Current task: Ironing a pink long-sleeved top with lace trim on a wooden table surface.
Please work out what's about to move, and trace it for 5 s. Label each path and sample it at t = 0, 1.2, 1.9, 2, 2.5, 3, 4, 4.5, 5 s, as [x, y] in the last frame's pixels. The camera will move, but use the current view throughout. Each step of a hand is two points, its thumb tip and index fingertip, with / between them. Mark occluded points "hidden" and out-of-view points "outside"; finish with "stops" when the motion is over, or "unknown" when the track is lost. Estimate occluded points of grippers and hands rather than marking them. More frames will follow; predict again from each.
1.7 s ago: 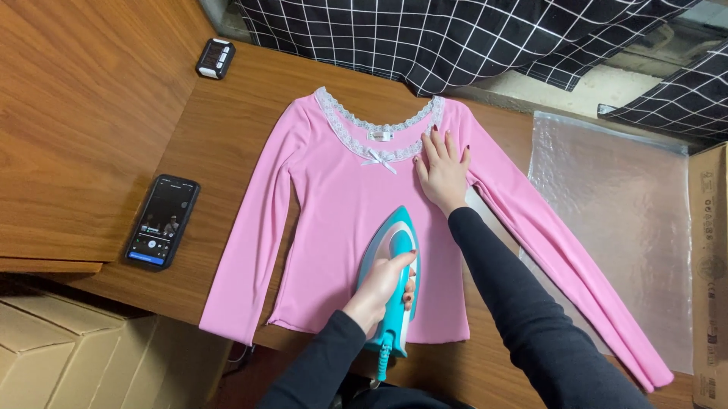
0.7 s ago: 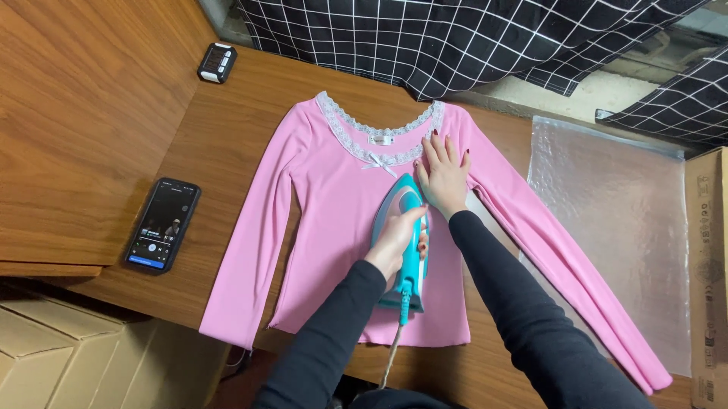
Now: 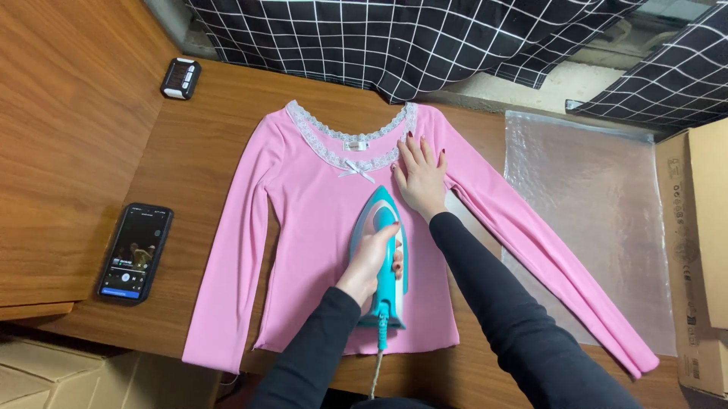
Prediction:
teal and white clothes iron: [381, 254] [375, 237] [342, 196] [343, 190] [361, 161] [309, 166] [340, 165] [298, 175] [354, 187]
left hand: [401, 224]/[400, 244] [396, 204]/[393, 224] [368, 167]/[355, 187] [371, 161]/[356, 181] [387, 130]/[371, 150] [331, 135]/[318, 153] [363, 143]/[350, 159] [315, 140]/[307, 157] [376, 158]/[365, 172]
right hand: [394, 166]/[398, 142] [394, 164]/[399, 139] [395, 161]/[401, 137] [396, 159]/[402, 135] [408, 137]/[413, 115] stops

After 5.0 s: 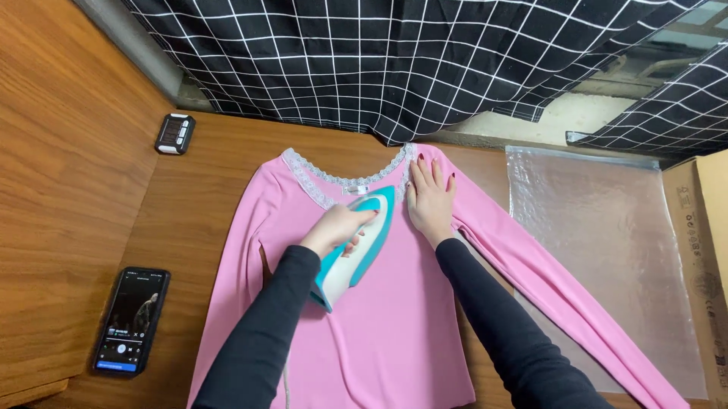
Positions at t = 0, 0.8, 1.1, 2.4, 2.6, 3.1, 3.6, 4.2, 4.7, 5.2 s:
teal and white clothes iron: [356, 245] [358, 240] [287, 240] [304, 245] [301, 238] [295, 204] [311, 239] [296, 202] [311, 230] [302, 210]
left hand: [377, 215]/[367, 228] [377, 210]/[365, 222] [298, 203]/[290, 219] [304, 204]/[309, 221] [300, 194]/[309, 212] [290, 161]/[294, 173] [304, 196]/[314, 213] [286, 152]/[293, 168] [313, 187]/[317, 206] [296, 167]/[302, 183]
right hand: [410, 185]/[412, 164] [409, 184]/[412, 164] [409, 185]/[412, 163] [340, 216]/[342, 191] [339, 216]/[341, 190] [338, 215]/[341, 189] [340, 214]/[341, 190] stops

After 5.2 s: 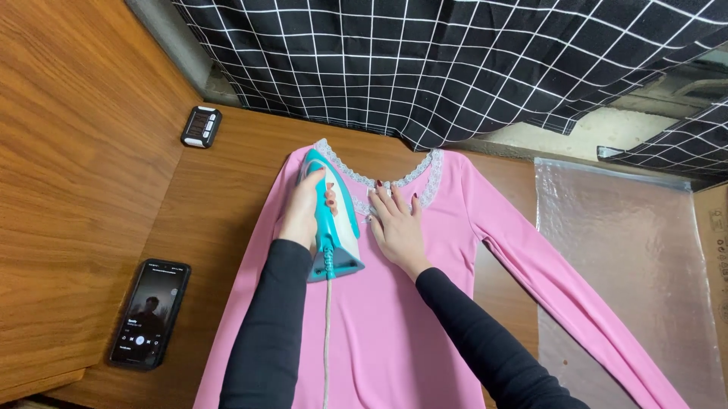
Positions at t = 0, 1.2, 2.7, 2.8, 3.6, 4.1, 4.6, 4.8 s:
teal and white clothes iron: [330, 212] [323, 190] [331, 241] [330, 240] [331, 238] [319, 204] [334, 247] [329, 242]
left hand: [327, 168]/[332, 185] [313, 143]/[316, 158] [335, 203]/[336, 224] [334, 201]/[336, 220] [337, 198]/[337, 217] [314, 144]/[318, 165] [340, 210]/[340, 229] [337, 204]/[337, 221]

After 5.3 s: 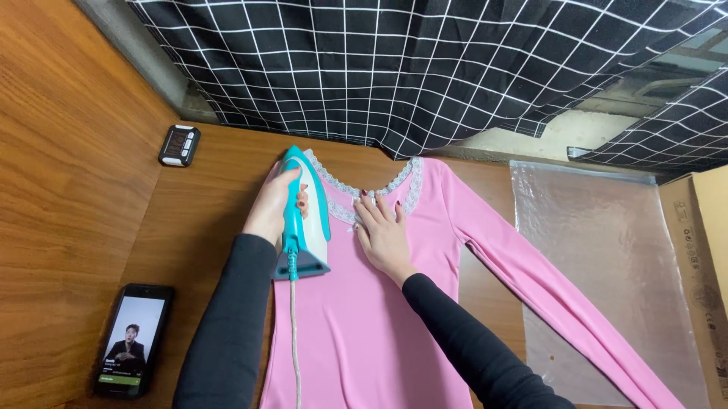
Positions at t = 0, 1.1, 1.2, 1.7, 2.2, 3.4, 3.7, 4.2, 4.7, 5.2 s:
teal and white clothes iron: [300, 212] [303, 210] [305, 224] [306, 235] [307, 229] [317, 243] [318, 255] [306, 206] [322, 256] [301, 204]
left hand: [303, 160]/[306, 179] [304, 163]/[293, 164] [310, 185]/[312, 202] [308, 193]/[312, 210] [314, 189]/[316, 207] [320, 206]/[323, 224] [320, 217]/[323, 236] [298, 149]/[298, 164] [327, 217]/[329, 236] [302, 158]/[293, 160]

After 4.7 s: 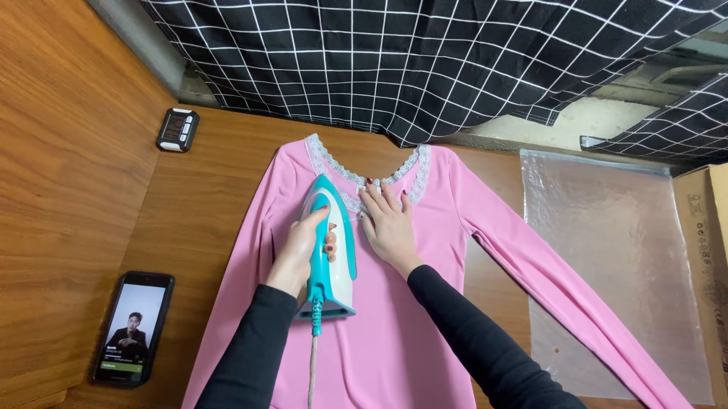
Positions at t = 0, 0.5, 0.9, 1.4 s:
teal and white clothes iron: [326, 247] [305, 192] [320, 249] [305, 205]
left hand: [332, 207]/[334, 226] [306, 144]/[297, 147] [327, 210]/[328, 232] [305, 146]/[310, 165]

